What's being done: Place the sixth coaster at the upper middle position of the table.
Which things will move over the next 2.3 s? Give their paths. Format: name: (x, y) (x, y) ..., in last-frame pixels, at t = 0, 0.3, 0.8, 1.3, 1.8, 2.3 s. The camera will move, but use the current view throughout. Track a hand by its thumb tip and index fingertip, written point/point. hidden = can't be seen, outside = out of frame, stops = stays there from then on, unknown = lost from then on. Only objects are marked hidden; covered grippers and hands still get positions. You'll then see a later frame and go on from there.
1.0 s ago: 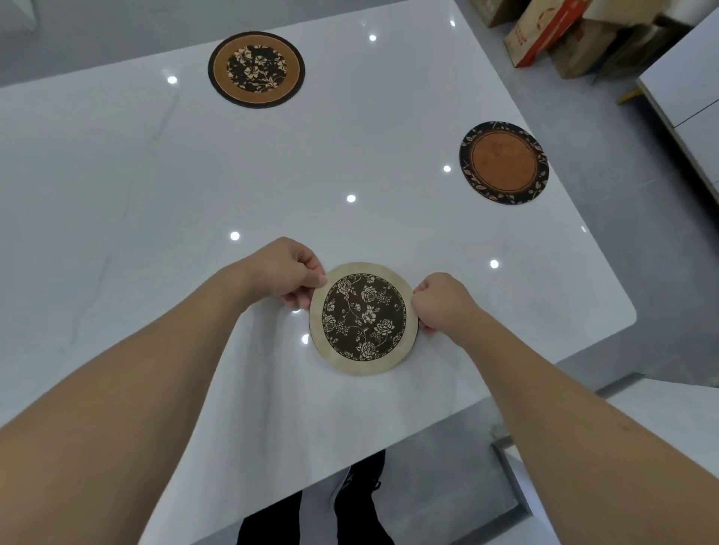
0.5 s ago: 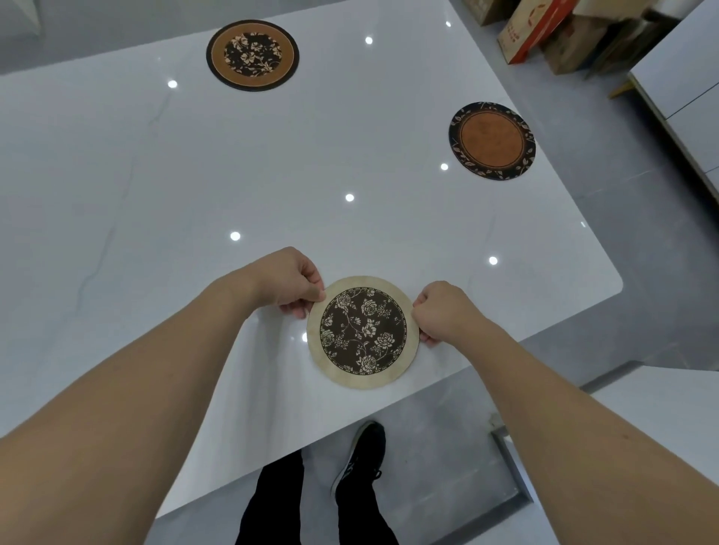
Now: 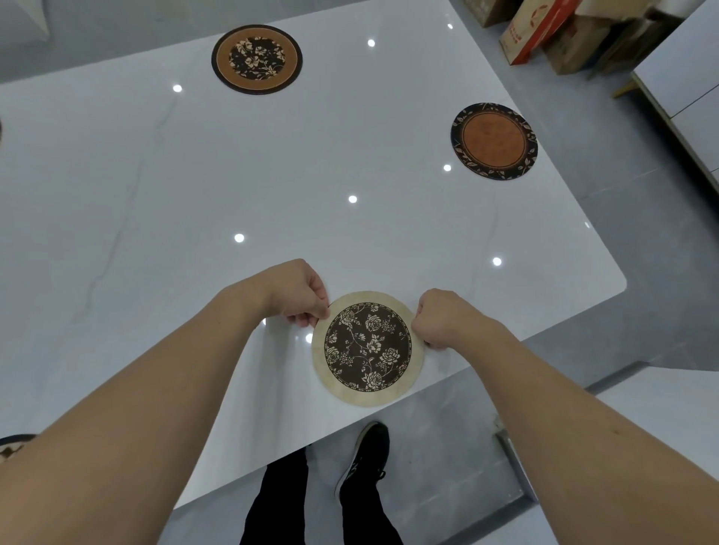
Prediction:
right hand: (432, 326)/(425, 329) (427, 324)/(427, 330) (418, 325)/(427, 331) (423, 325)/(426, 333) (422, 325)/(426, 333) (414, 328)/(424, 324)

